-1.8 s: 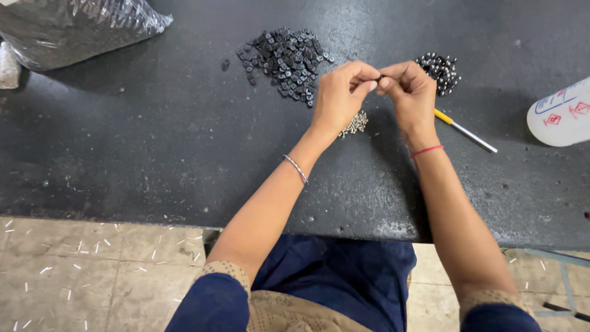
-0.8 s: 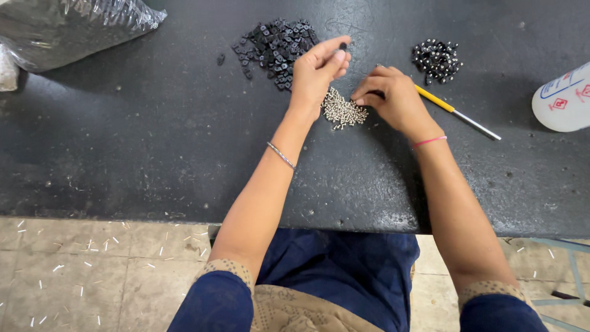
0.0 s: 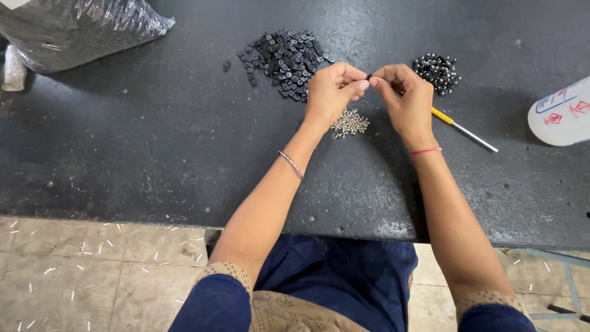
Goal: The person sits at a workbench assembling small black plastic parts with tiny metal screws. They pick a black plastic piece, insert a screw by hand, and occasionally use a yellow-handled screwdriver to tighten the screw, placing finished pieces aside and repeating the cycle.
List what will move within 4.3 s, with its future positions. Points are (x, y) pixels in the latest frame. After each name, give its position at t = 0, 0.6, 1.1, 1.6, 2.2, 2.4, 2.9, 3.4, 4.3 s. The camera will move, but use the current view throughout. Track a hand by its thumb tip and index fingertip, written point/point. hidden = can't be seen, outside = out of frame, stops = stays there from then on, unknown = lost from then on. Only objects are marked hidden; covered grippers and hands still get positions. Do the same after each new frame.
yellow-handled screwdriver: (440, 114) (440, 114) (440, 114) (440, 114) (440, 114) (440, 114) (435, 110) (420, 92) (424, 94)
small black plastic piece: (369, 77) (369, 80) (373, 78) (374, 81) (374, 81) (373, 80) (350, 63) (343, 61) (347, 66)
left hand: (366, 82)/(363, 78) (364, 84)/(363, 82) (370, 86)/(366, 84) (372, 87)/(368, 87) (371, 88)/(367, 87) (372, 89)/(367, 88) (347, 71)/(352, 60) (337, 64)/(345, 59) (342, 68)/(346, 62)
right hand: (374, 79)/(380, 76) (374, 82)/(373, 78) (377, 77)/(378, 77) (377, 78)/(380, 81) (377, 78)/(381, 82) (376, 77)/(380, 83) (404, 86)/(410, 78) (386, 76)/(389, 68) (374, 82)/(379, 74)

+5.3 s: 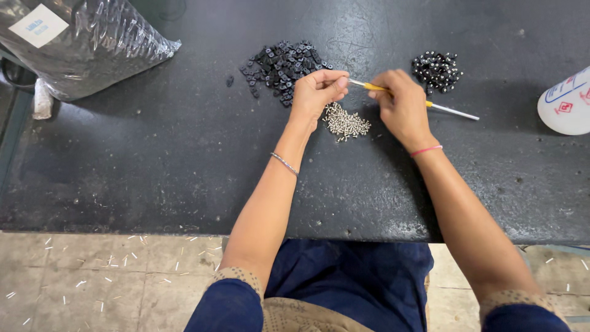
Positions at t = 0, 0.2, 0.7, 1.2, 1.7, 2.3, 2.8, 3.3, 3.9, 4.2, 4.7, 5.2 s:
yellow-handled screwdriver: (412, 99) (413, 99) (413, 96) (412, 97) (411, 97) (412, 95) (415, 96) (422, 96) (434, 106) stops
small black plastic piece: (346, 78) (347, 78) (348, 79) (348, 79) (345, 76) (345, 79) (344, 78) (338, 69) (371, 83) (453, 56) hidden hidden
left hand: (345, 81)/(346, 76) (346, 80)/(346, 75) (348, 81)/(347, 76) (347, 81)/(347, 76) (345, 80)/(346, 74) (345, 81)/(346, 75) (342, 81)/(344, 75) (337, 71)/(339, 66) (359, 84)/(345, 69) (328, 64)/(317, 50) (306, 61)/(304, 54) (334, 82)/(330, 76)
right hand: (374, 93)/(377, 85) (375, 86)/(374, 83) (375, 93)/(385, 82) (378, 93)/(384, 85) (377, 91)/(383, 86) (385, 88)/(384, 89) (383, 85)/(381, 84) (386, 90)/(390, 85) (378, 88)/(376, 80) (455, 62)/(457, 48) (437, 76)/(440, 61) (366, 113)/(361, 104)

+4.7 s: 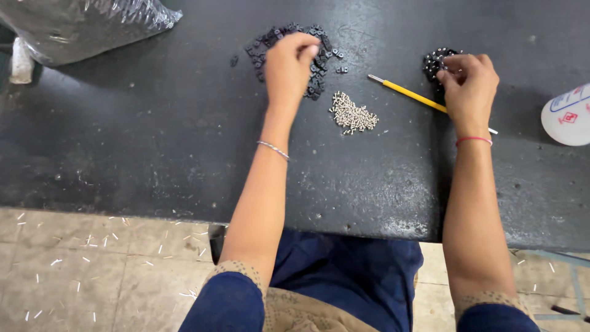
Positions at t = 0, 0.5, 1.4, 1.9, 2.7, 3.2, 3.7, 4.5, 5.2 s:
small black plastic piece: (342, 70) (343, 70) (367, 68) (377, 71) (382, 78) (386, 80) (392, 75) (355, 34) (356, 38)
left hand: (316, 47)/(315, 40) (342, 72)/(339, 66) (365, 72)/(364, 64) (374, 77)/(370, 70) (377, 81)/(376, 76) (382, 85)/(382, 77) (386, 82)/(386, 76) (356, 41)/(360, 32) (353, 46)/(358, 39)
right hand: (443, 75)/(448, 61) (373, 107)/(368, 97) (385, 77)/(387, 72) (382, 76)/(385, 69) (387, 83)/(386, 73) (390, 81)/(394, 78) (392, 76)/(399, 75) (354, 97)/(350, 90) (378, 74)/(381, 72)

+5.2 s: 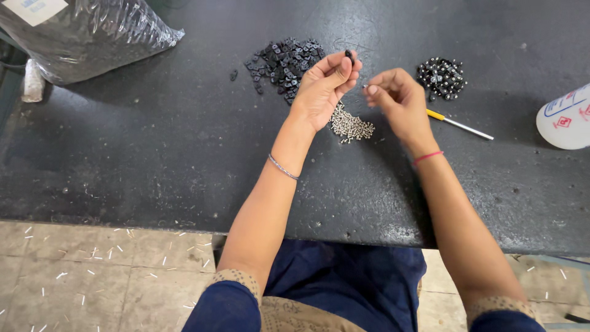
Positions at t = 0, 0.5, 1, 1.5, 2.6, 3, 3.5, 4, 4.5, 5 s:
yellow-handled screwdriver: (433, 113) (433, 113) (433, 113) (433, 113) (433, 113) (433, 113) (429, 112) (410, 103) (414, 105) (414, 108)
small black plastic piece: (349, 56) (359, 67) (372, 74) (378, 78) (379, 90) (378, 83) (341, 61) (345, 69) (347, 73) (345, 82)
tiny metal screw: (365, 87) (375, 75) (375, 76) (379, 79) (381, 82) (381, 83) (343, 61) (348, 69) (349, 74) hidden
left hand: (347, 63)/(352, 56) (355, 73)/(358, 67) (366, 80)/(366, 76) (371, 82)/(371, 81) (378, 95)/(375, 92) (376, 87)/(379, 75) (339, 65)/(344, 55) (341, 72)/(346, 65) (343, 75)/(347, 68) (344, 83)/(346, 76)
right hand: (372, 87)/(374, 85) (379, 82)/(379, 75) (381, 80)/(383, 75) (383, 80)/(386, 77) (378, 91)/(381, 87) (387, 83)/(380, 80) (393, 98)/(399, 93) (378, 91)/(383, 84) (377, 94)/(383, 86) (378, 93)/(377, 91)

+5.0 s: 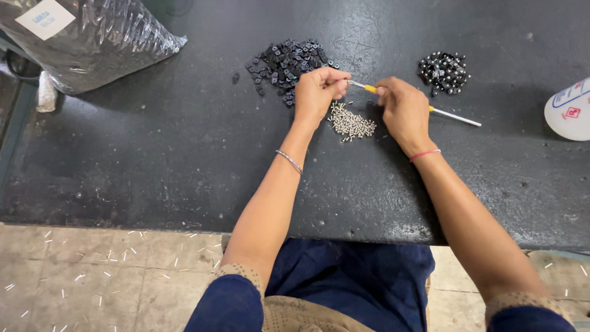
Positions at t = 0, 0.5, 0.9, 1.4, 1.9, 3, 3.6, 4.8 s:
yellow-handled screwdriver: (413, 102) (415, 101) (414, 100) (413, 98) (412, 98) (411, 96) (410, 97) (429, 106)
small black plastic piece: (347, 80) (347, 79) (347, 80) (346, 77) (346, 79) (344, 79) (344, 78) (365, 83)
left hand: (345, 81)/(347, 74) (346, 81)/(347, 74) (346, 80)/(348, 74) (345, 80)/(348, 73) (345, 81)/(348, 74) (343, 83)/(347, 74) (342, 82)/(346, 73) (364, 86)/(366, 78)
right hand: (380, 89)/(379, 87) (382, 88)/(381, 87) (384, 86)/(384, 86) (382, 88)/(386, 85) (378, 97)/(390, 85) (384, 87)/(386, 84) (382, 93)/(390, 87) (371, 93)/(368, 76)

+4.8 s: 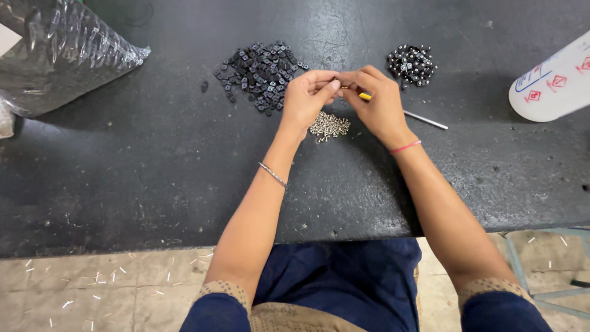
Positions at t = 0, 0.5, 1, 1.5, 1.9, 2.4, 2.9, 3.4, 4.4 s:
yellow-handled screwdriver: (387, 104) (368, 108) stops
small black plastic piece: (336, 80) (379, 63) hidden hidden hidden hidden hidden hidden hidden
small black plastic piece: hidden hidden hidden hidden (292, 88) (335, 78) (342, 78) (346, 83) (325, 58)
left hand: (336, 83)/(338, 75) (322, 72)/(321, 56) (283, 69)/(281, 66) (287, 87)/(292, 82) (293, 92)/(294, 85) (330, 77)/(332, 72) (339, 82)/(338, 74) (343, 88)/(342, 80) (321, 63)/(324, 52)
right hand: (343, 91)/(338, 73) (382, 69)/(381, 61) (354, 84)/(349, 76) (330, 102)/(325, 95) (334, 98)/(333, 92) (342, 84)/(346, 79) (347, 79)/(353, 76) (351, 82)/(351, 77) (323, 107)/(322, 102)

